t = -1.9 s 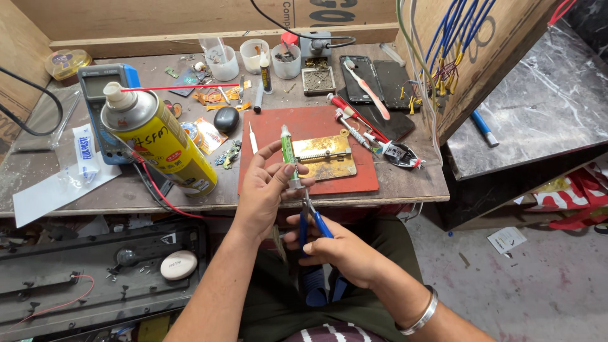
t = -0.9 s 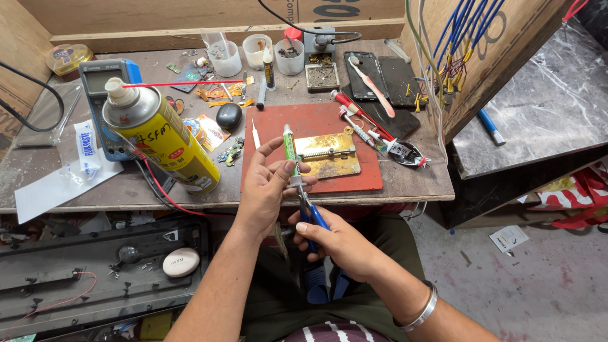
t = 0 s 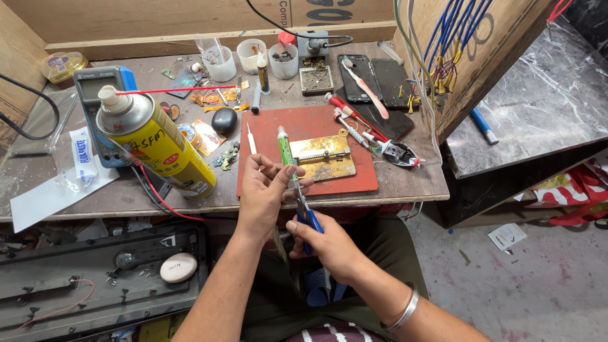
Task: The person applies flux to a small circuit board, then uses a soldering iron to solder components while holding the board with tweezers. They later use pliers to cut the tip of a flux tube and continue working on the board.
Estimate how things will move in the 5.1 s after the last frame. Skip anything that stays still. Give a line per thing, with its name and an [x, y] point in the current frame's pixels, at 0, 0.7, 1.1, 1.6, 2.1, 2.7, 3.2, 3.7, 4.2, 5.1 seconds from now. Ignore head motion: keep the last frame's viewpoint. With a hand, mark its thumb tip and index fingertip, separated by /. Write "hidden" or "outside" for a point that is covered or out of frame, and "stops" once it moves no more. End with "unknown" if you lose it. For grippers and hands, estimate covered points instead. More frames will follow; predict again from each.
green-labelled flux syringe tube: [286, 155] [290, 159] [291, 161] [289, 160] [289, 159] [284, 160] [283, 161] [285, 157] [283, 161] [322, 176]
blue-handled cutting pliers: [305, 214] [314, 215] [309, 218] [307, 217] [305, 218] [305, 220] [363, 175] [359, 152] [354, 146] [367, 150]
left hand: [289, 165]/[273, 165] [291, 173]/[270, 175] [293, 173]/[276, 177] [289, 173]/[273, 177] [288, 172]/[273, 178] [282, 168]/[275, 170] [285, 176]/[289, 159] [297, 187]/[292, 154] [290, 186]/[291, 164] [327, 206]/[329, 180]
right hand: [291, 224]/[296, 232] [302, 246]/[318, 245] [307, 232]/[297, 230] [301, 230]/[294, 229] [295, 234]/[289, 229] [299, 235]/[290, 230] [358, 194]/[372, 160] [351, 168]/[368, 142] [351, 156]/[364, 144] [334, 202]/[338, 186]

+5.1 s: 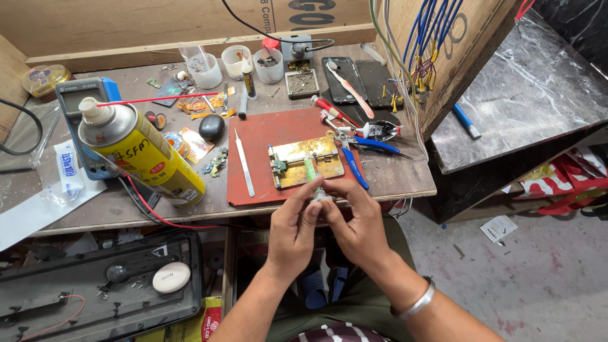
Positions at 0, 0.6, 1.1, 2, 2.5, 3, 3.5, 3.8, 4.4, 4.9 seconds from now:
green-labelled flux syringe tube: [313, 177] [312, 178] [311, 180] [318, 180] [292, 178] [263, 171] [276, 173] stops
blue-handled cutting pliers: [356, 150] [356, 150] [356, 150] [356, 150] [356, 150] [343, 155] [343, 154] [343, 155] [355, 149] [345, 166]
left hand: [319, 206]/[320, 180] [310, 202]/[308, 189] [305, 202]/[305, 194] [313, 206]/[325, 194] [292, 185]/[283, 178] [268, 178]/[272, 151] [285, 166]/[278, 144] [290, 164]/[281, 146] [285, 169]/[283, 156] [281, 176]/[280, 166]
right hand: [326, 202]/[329, 186] [317, 204]/[324, 195] [314, 206]/[318, 197] [333, 215]/[334, 201] [338, 203]/[340, 185] [351, 177]/[355, 153] [343, 178]/[359, 145] [340, 180]/[353, 140] [357, 169]/[375, 132] [380, 173]/[340, 161]

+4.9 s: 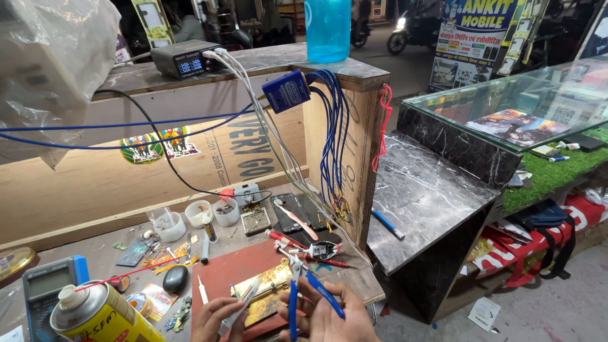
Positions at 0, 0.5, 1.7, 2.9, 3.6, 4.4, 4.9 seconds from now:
green-labelled flux syringe tube: [242, 304] [239, 292] [243, 293] [247, 297] [241, 291] [244, 290] [246, 291]
blue-handled cutting pliers: [303, 285] [302, 294] [284, 301] [288, 306] outside hidden hidden
left hand: [246, 309]/[243, 299] [237, 299]/[228, 296] [240, 300]/[239, 283] [249, 303]/[246, 289] [239, 298]/[239, 287] [241, 297]/[241, 288] [244, 298]/[243, 288]
right hand: [329, 285]/[295, 282] [323, 294]/[288, 278] [284, 321]/[269, 284] [283, 318]/[279, 294] outside unknown

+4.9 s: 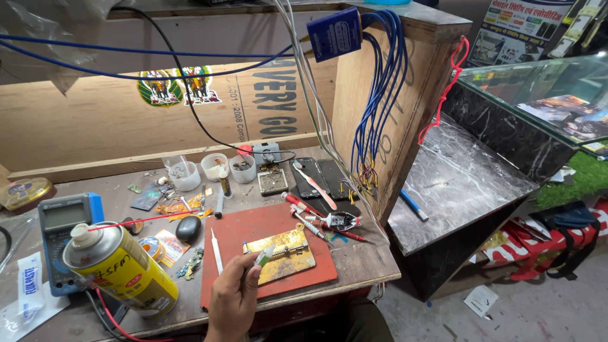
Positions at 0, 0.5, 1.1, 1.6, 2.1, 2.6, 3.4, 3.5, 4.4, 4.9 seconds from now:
green-labelled flux syringe tube: [261, 259] [261, 263] [261, 267] [259, 267] [259, 268] [259, 265] [253, 263] [252, 263] [242, 260] [250, 258]
blue-handled cutting pliers: hidden [319, 332] [312, 262] [305, 263] [301, 260] [298, 253] [291, 250] [290, 250] [275, 245] [296, 245]
left hand: [258, 267]/[257, 256] [257, 269]/[258, 258] [253, 273]/[257, 264] [253, 272]/[256, 264] [254, 271]/[256, 265] [258, 269]/[256, 262] [252, 267]/[250, 259] [250, 266]/[249, 260] [238, 263]/[241, 259] [246, 264]/[247, 258]

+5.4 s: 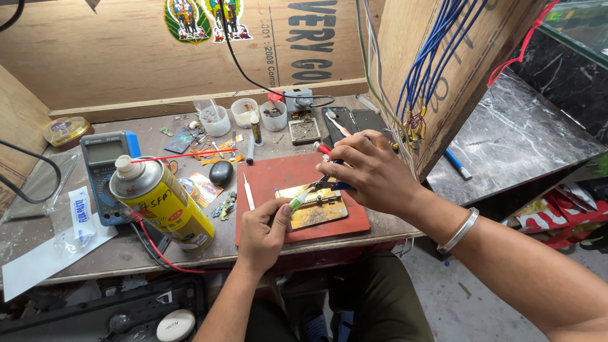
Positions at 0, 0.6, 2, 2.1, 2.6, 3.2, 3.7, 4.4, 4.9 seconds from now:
green-labelled flux syringe tube: [295, 204] [297, 208] [300, 222] [302, 222] [298, 212] [300, 215] [296, 220] stops
blue-handled cutting pliers: [333, 183] [325, 183] [346, 199] [349, 200] [347, 186] [343, 191] [342, 191] [339, 200] [345, 194]
left hand: [289, 205]/[295, 206] [292, 209]/[297, 210] [310, 226]/[311, 210] [311, 226]/[311, 211] [300, 214]/[300, 206] [303, 217]/[303, 207] [310, 223]/[306, 209] [306, 222]/[300, 207] [311, 222]/[304, 210]
right hand: [337, 186]/[320, 167] [333, 179]/[314, 172] [350, 216]/[347, 203] [352, 217]/[350, 205] [351, 191]/[336, 173] [348, 192]/[334, 177] [347, 196]/[339, 181] [342, 211]/[342, 202] [353, 203]/[340, 187]

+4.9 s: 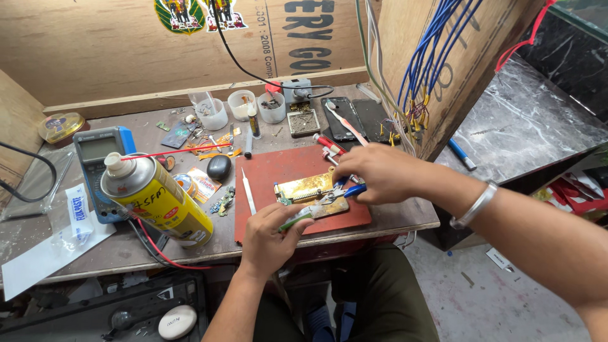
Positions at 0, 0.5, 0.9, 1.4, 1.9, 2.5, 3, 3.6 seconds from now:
blue-handled cutting pliers: [346, 190] [346, 189] [344, 189] [336, 190] [329, 193] [338, 197] [343, 194] [349, 187]
right hand: [354, 200]/[340, 183] [355, 195]/[340, 177] [351, 189]/[335, 172] [340, 179]/[326, 174] [335, 183]/[323, 177] [347, 203]/[336, 194] [351, 210]/[344, 201] [359, 188]/[337, 174]

